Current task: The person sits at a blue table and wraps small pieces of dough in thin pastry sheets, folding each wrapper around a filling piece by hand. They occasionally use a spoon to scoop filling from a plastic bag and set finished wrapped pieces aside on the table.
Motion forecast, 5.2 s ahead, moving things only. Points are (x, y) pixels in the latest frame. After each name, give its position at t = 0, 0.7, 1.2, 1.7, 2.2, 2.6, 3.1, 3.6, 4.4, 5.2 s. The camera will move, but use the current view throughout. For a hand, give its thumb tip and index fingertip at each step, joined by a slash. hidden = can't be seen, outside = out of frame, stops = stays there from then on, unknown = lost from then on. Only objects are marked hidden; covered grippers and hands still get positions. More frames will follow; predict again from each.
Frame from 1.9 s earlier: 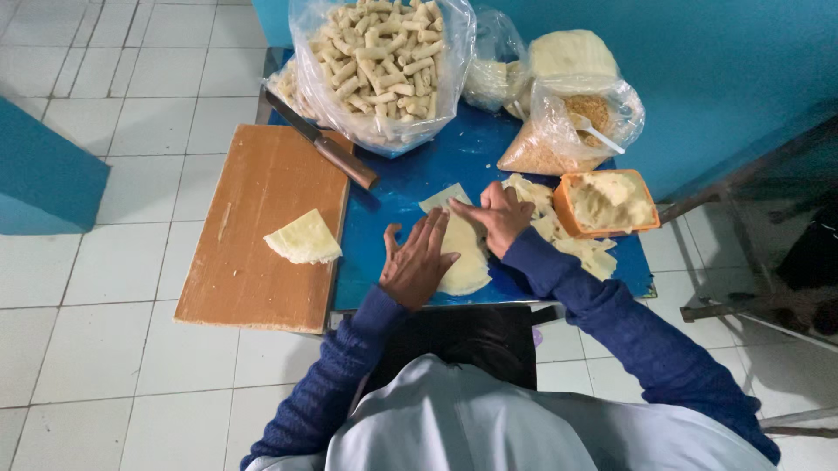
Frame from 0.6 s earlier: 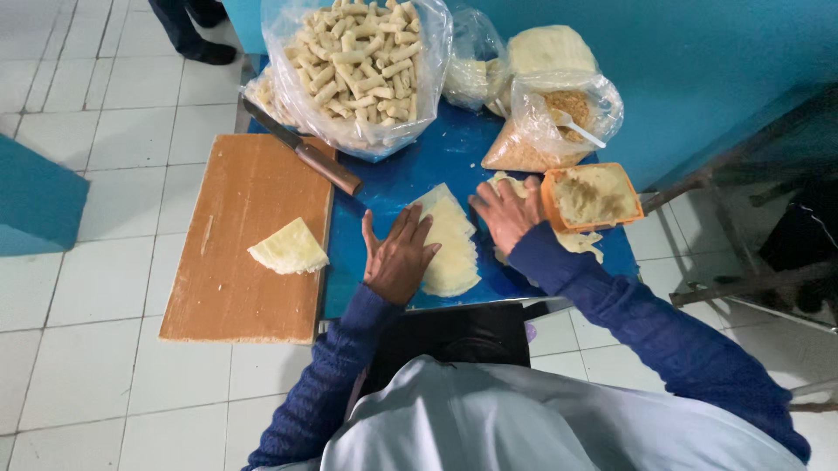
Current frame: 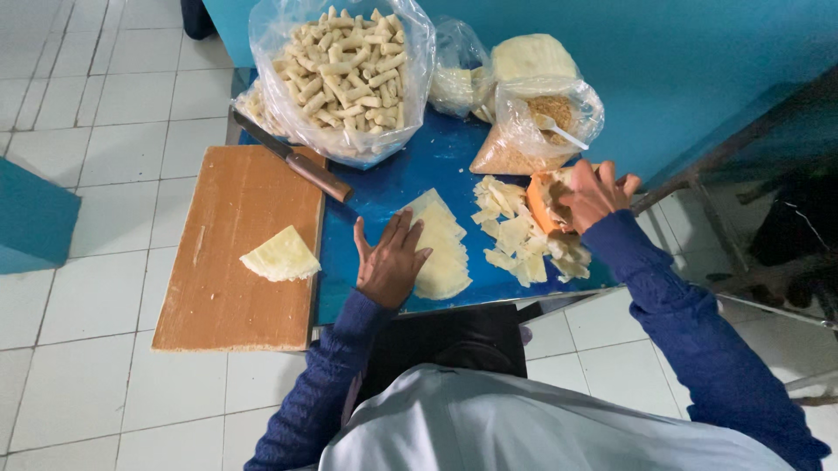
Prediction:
white plastic spoon: (560, 132) (560, 132) (560, 132) (563, 132) (569, 132) (569, 133) (562, 138) (574, 136) (459, 278) (593, 113)
left hand: (427, 251)/(418, 222) (429, 253)/(421, 224) (429, 253)/(421, 224) (424, 243)/(419, 221) (415, 278)/(402, 260) (422, 291)/(405, 280) (419, 285)/(413, 287) (423, 288)/(416, 285) (428, 290)/(416, 273) (439, 303)/(430, 274)
right hand: (573, 204)/(566, 206) (455, 213)/(433, 198) (466, 213)/(435, 203) (568, 129)/(576, 126) (591, 125)/(590, 130) (586, 126)/(579, 126) (574, 125)/(571, 125) (603, 147)/(589, 142) (499, 277)/(481, 270) (607, 126)/(610, 116)

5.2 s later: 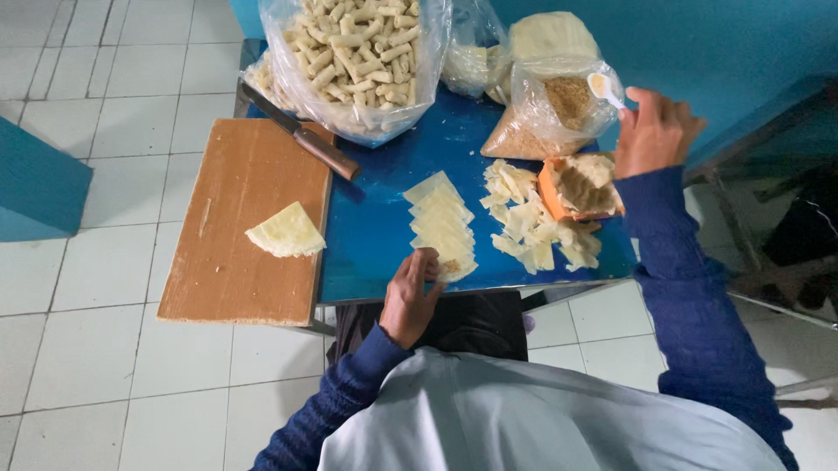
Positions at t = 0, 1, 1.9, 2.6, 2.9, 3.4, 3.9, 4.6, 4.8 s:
white plastic spoon: (611, 98) (576, 117) stops
thin pastry wrapper: (450, 259) (448, 260) (449, 258) (447, 260) (448, 259) (446, 258) (447, 258) (445, 247) (454, 220)
left hand: (442, 287)/(435, 258) (445, 290)/(438, 264) (443, 284)/(442, 260) (438, 260)/(438, 260) (444, 271)/(440, 264) (442, 260)/(439, 260) (439, 258)/(438, 254) (441, 297)/(442, 270) (445, 299)/(443, 272)
right hand: (625, 113)/(630, 102) (481, 270)/(477, 259) (464, 267)/(458, 256) (468, 275)/(453, 262) (456, 267)/(454, 259) (454, 264)/(455, 255) (459, 265)/(454, 255) (470, 256)/(445, 227) (478, 239)/(440, 204)

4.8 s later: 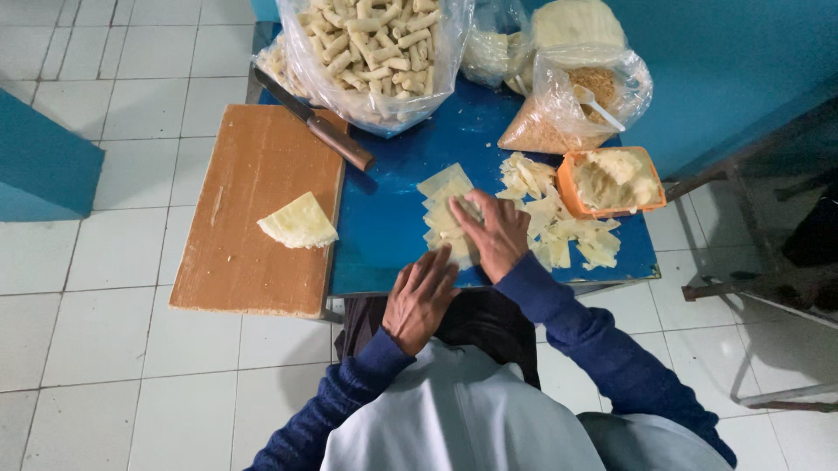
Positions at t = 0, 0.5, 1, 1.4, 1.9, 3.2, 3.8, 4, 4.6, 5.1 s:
white plastic spoon: (600, 109) (600, 109) (596, 107) (594, 106) (591, 107) (523, 197) (471, 253) (476, 250) (628, 74) (595, 119)
left hand: (455, 293)/(454, 265) (459, 293)/(455, 265) (458, 294)/(454, 265) (457, 294)/(453, 267) (453, 294)/(451, 267) (436, 258)/(428, 255) (441, 256)/(433, 251) (441, 256)/(434, 248) (449, 275)/(443, 248) (445, 272)/(445, 248)
right hand: (490, 233)/(453, 196) (469, 211)/(473, 162) (515, 6)/outside (598, 87)/(604, 91) (607, 114)/(618, 105) (550, 203)/(540, 197) (506, 255)/(496, 248) (510, 257)/(498, 249) (645, 81)/(645, 79) (539, 207)/(531, 196)

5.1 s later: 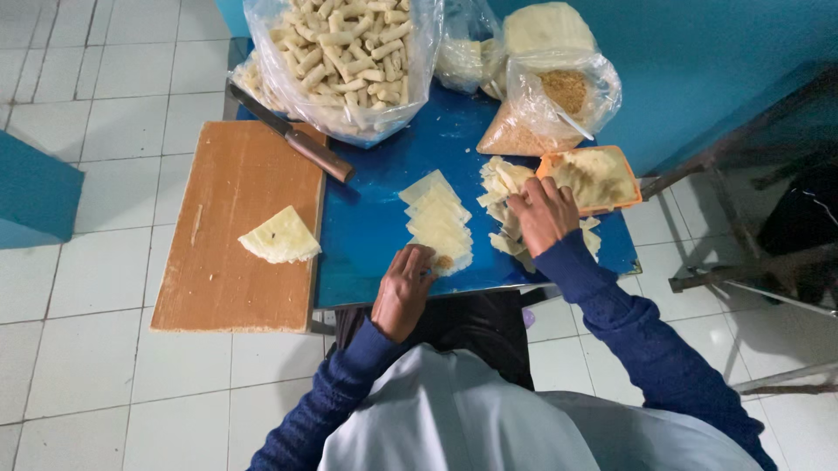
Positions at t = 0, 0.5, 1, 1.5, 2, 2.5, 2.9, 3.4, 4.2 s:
torn pastry scrap: hidden (512, 224) (484, 265) (491, 274) (419, 267) (452, 272) (446, 262) stops
left hand: (433, 278)/(431, 254) (435, 277)/(429, 251) (479, 274)/(474, 260) (477, 280)/(485, 273) (418, 266)/(410, 256) (449, 282)/(441, 268) (440, 267)/(429, 255) (428, 274)/(408, 262) (424, 269)/(417, 268)
right hand: (523, 209)/(514, 199) (528, 212)/(525, 203) (499, 246)/(488, 247) (497, 264)/(496, 258) (533, 235)/(527, 226) (453, 290)/(456, 267) (461, 259)/(461, 255) (472, 263)/(479, 251) (470, 256)/(481, 255)

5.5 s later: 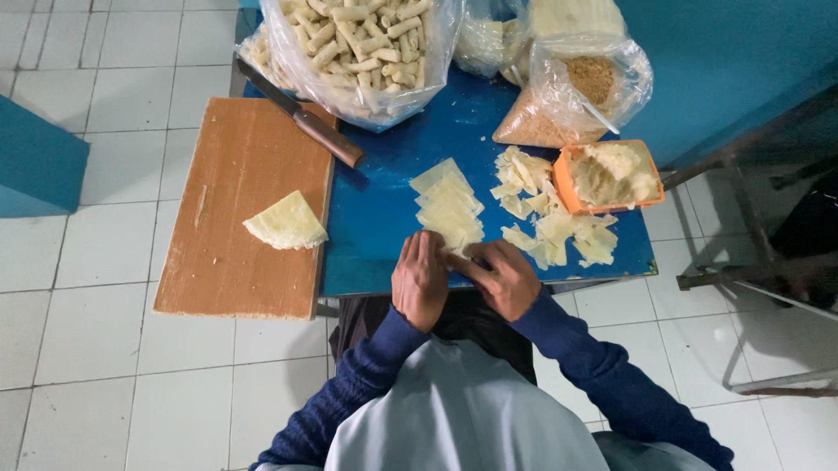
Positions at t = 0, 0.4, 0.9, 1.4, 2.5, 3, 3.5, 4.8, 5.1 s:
left hand: (439, 253)/(439, 244) (444, 257)/(437, 239) (447, 264)/(448, 250) (447, 271)/(443, 250) (452, 244)/(441, 241) (446, 237)/(444, 235) (449, 246)/(443, 242) (447, 239)/(444, 240) (441, 241)/(440, 224)
right hand: (474, 272)/(450, 255) (466, 268)/(453, 253) (465, 267)/(452, 253) (463, 250)/(455, 246) (461, 243)/(457, 236) (456, 244)/(459, 236) (487, 234)/(479, 220) (458, 241)/(465, 231) (464, 242)/(462, 230)

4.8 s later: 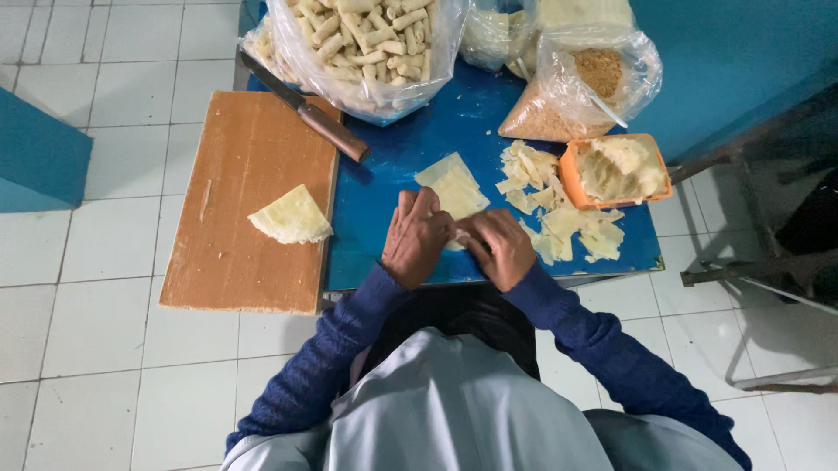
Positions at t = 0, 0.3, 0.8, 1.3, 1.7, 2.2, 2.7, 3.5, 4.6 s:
white plastic spoon: (602, 107) (602, 107) (602, 107) (602, 107) (602, 107) (602, 107) (602, 107) (602, 107) (613, 83)
thin pastry wrapper: (457, 235) (456, 230) (463, 199) (464, 161) hidden hidden hidden hidden hidden
small torn pastry scrap: hidden hidden hidden hidden hidden (562, 221) (545, 196) (458, 233) (458, 232)
left hand: (451, 234)/(448, 235) (446, 236)/(445, 219) (447, 268)/(450, 242) (450, 267)/(453, 241) (452, 273)/(462, 248) (428, 253)/(419, 241) (435, 244)/(429, 239) (434, 231)/(428, 225) (438, 240)/(428, 218)
right hand: (463, 236)/(469, 226) (468, 237)/(466, 225) (486, 217)/(455, 183) (464, 162)/(465, 122) (522, 158)/(513, 157) (567, 217)/(565, 211) (553, 198)/(553, 190) (490, 242)/(467, 214) (632, 83)/(636, 89)

